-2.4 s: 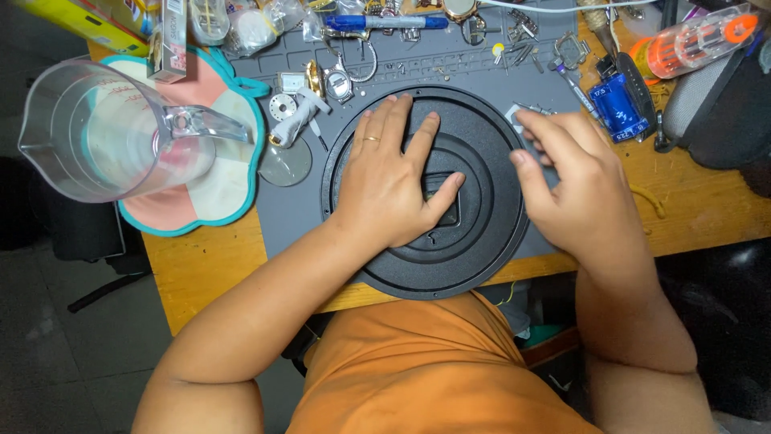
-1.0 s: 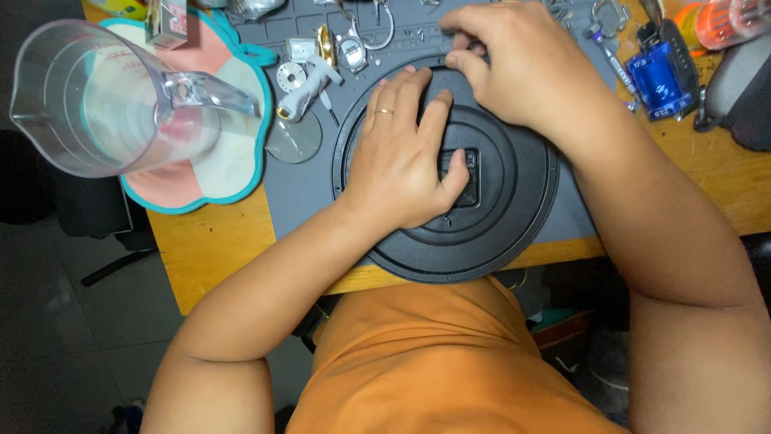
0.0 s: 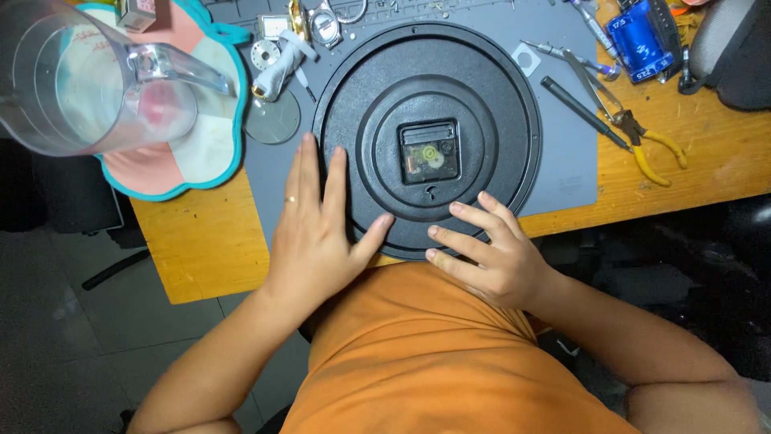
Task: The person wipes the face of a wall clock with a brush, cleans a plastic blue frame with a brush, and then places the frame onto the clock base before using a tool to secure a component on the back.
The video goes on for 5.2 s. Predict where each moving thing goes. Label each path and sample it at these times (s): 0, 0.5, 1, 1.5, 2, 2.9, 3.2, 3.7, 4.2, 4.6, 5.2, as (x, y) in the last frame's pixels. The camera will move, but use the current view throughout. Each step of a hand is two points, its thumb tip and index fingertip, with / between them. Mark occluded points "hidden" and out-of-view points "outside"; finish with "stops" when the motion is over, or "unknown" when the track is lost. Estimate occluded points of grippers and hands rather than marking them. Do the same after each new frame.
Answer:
gray precision screwdriver: (585, 115) (585, 115) (585, 115) (585, 115) (586, 115) outside outside (546, 9) (531, 38) (523, 60) (487, 85)
tiny silver screw: hidden hidden hidden hidden hidden hidden hidden (428, 66) (408, 38) (408, 38) (396, 25)
left hand: (388, 212)/(344, 146) (389, 232)/(336, 170) (366, 218)/(336, 177) (368, 219)/(337, 181) (360, 217)/(341, 187) (487, 179)/(463, 168) (468, 154)/(464, 142) (420, 47)/(445, 51) (399, 31)/(424, 36) (396, 26)/(420, 34) (390, 14)/(417, 24)
right hand: (446, 261)/(431, 255) (518, 174)/(521, 150) (544, 153)/(545, 134) (544, 165)/(529, 150) (587, 124)/(584, 98) outside outside outside (551, 35)/(589, 12) (529, 65)/(575, 48) (491, 100)/(537, 88)

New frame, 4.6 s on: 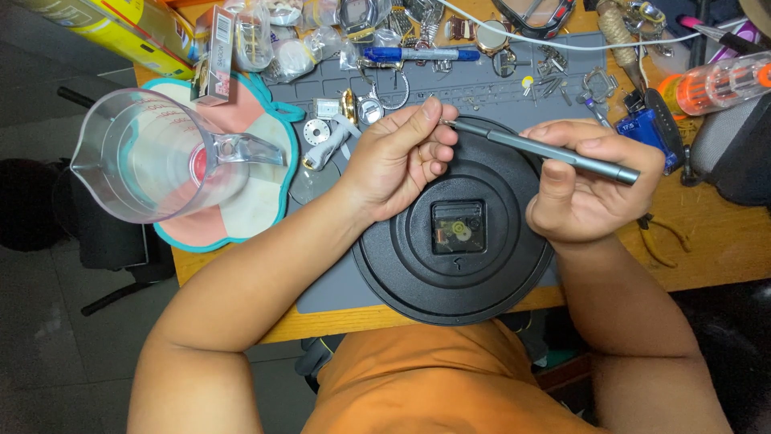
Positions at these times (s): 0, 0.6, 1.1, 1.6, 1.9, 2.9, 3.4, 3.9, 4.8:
gray precision screwdriver: (545, 149) (511, 166) (515, 171) (554, 116) (504, 88) (475, 94) (465, 111) (486, 95) (484, 81)
tiny silver screw: (446, 122) (437, 112) (444, 120) (465, 111) (452, 117) (446, 126) stops
left hand: (433, 108)/(452, 114) (429, 99)/(450, 107) (437, 107)/(453, 118) (504, 281)/(516, 240) (497, 278)/(519, 221) stops
right hand: (552, 158)/(590, 148) (518, 181)/(558, 176) (517, 180)/(549, 181) (557, 108)/(594, 107) (492, 79)/(522, 70) (482, 88)/(471, 65) (465, 101)/(494, 87) (461, 105)/(498, 89) (472, 89)/(503, 33)

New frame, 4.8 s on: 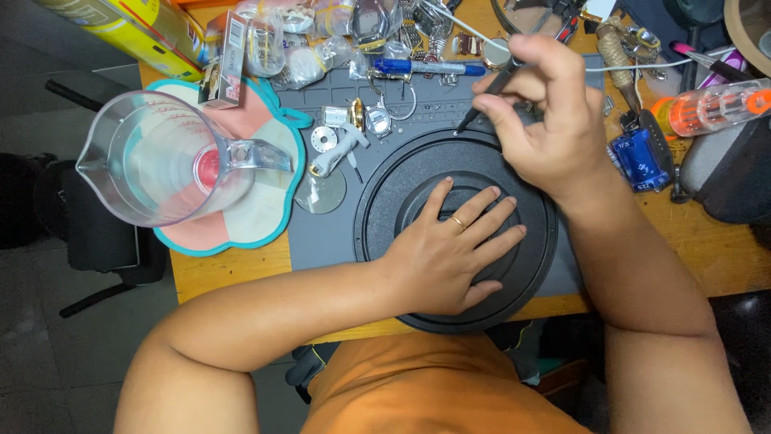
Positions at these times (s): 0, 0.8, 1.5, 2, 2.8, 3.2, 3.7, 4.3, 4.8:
gray precision screwdriver: (493, 89) (495, 112) (494, 108) (487, 111) (488, 113) (490, 109) stops
left hand: (498, 288)/(522, 230) (498, 288)/(521, 231) (506, 264)/(509, 219) (476, 128)/(487, 110) (471, 132)/(481, 108) (452, 124)/(464, 87) (465, 129)/(474, 111) (465, 133)/(474, 110) (466, 130)/(473, 119)
right hand: (479, 97)/(513, 44) (470, 125)/(516, 99) (485, 121)/(527, 87) (499, 109)/(522, 74) (502, 115)/(511, 77) (483, 115)/(513, 75) (481, 112)/(480, 85) (474, 110)/(482, 95) (472, 113)/(477, 101)

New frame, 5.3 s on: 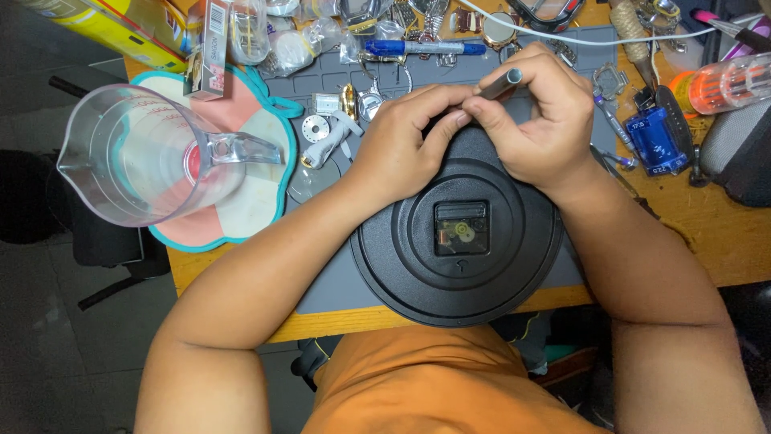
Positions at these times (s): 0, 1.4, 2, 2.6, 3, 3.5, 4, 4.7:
gray precision screwdriver: (495, 88) (598, 72) (582, 86) (597, 82) (540, 86) (511, 91) (496, 90) (490, 106)
left hand: (468, 114)/(481, 98) (424, 85)/(434, 53) (427, 85)/(443, 61) (425, 85)/(441, 62) (422, 86)/(438, 62) (425, 89)/(439, 65) (428, 91)/(440, 66) (418, 90)/(434, 65)
right hand: (470, 93)/(488, 86) (539, 81)/(576, 102) (612, 65)/(574, 117) (603, 61)/(570, 117) (539, 87)/(511, 82) (494, 88)/(483, 95) (469, 105)/(469, 87) (456, 116)/(472, 104)

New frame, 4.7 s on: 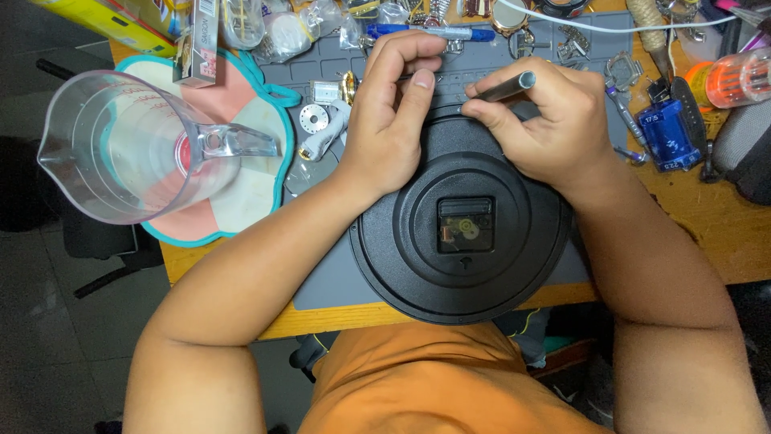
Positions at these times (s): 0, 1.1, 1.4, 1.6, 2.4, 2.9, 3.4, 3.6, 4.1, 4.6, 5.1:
round black wall clock: (461, 215) (461, 215) (461, 215) (461, 215) (461, 215) (461, 215) (461, 215) (461, 215) (467, 184) (461, 153) (451, 152)
gray precision screwdriver: (500, 92) (503, 96) (505, 59) (498, 62) (573, 58) (574, 56) (582, 55) (679, 21) (568, 309) (540, 314) (518, 298)
tiny silver screw: hidden hidden hidden (434, 83) (451, 62) (451, 65) (460, 60) (503, 29) (488, 268) (473, 278) (463, 259)
left hand: (425, 74)/(442, 47) (424, 76)/(439, 49) (410, 70)/(411, 29) (414, 70)/(417, 32) (445, 76)/(450, 47) (439, 68)/(450, 54) (453, 86)/outside (438, 106)/(409, 18) (439, 311)/(434, 294) (442, 273)/(454, 267) (445, 262)/(446, 261)
right hand: (463, 102)/(481, 90) (457, 101)/(493, 94) (472, 61)/(490, 51) (469, 63)/(485, 52) (543, 56)/(555, 38) (543, 54)/(556, 40) (552, 43)/(567, 38) (644, 10)/(659, 12) (529, 302)/(549, 288) (510, 308)/(527, 297) (486, 294)/(501, 280)

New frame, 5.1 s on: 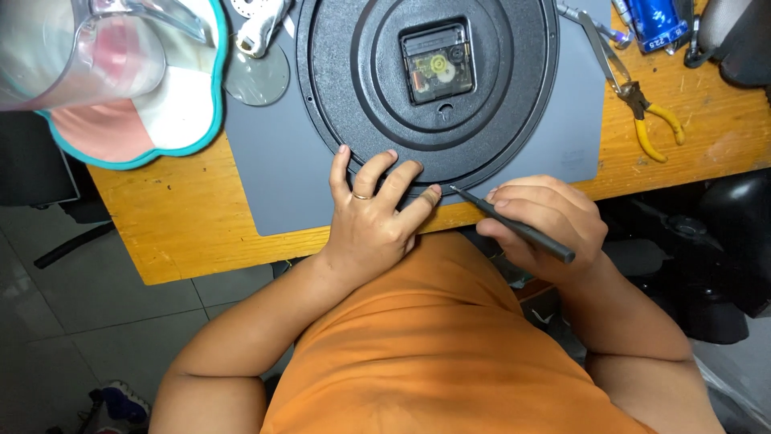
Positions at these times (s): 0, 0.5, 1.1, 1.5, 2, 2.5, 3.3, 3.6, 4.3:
gray precision screwdriver: (514, 224) (499, 212) (481, 211) (461, 200) (466, 207) (467, 203) (466, 204) (466, 205) (477, 205)
left hand: (431, 197)/(431, 196) (433, 195)/(433, 196) (420, 199)/(435, 194) (417, 202)/(433, 195) (416, 195)/(427, 197) (417, 193)/(424, 198) (418, 192)/(424, 197) (416, 192)/(424, 197) (418, 203)/(431, 197)
right hand: (479, 223)/(494, 207) (464, 207)/(478, 197) (514, 249)/(503, 239) (497, 247)/(505, 242) (527, 220)/(536, 253) (521, 208)/(532, 242) (494, 218)/(535, 249) (474, 231)/(535, 245) (477, 220)/(544, 239)

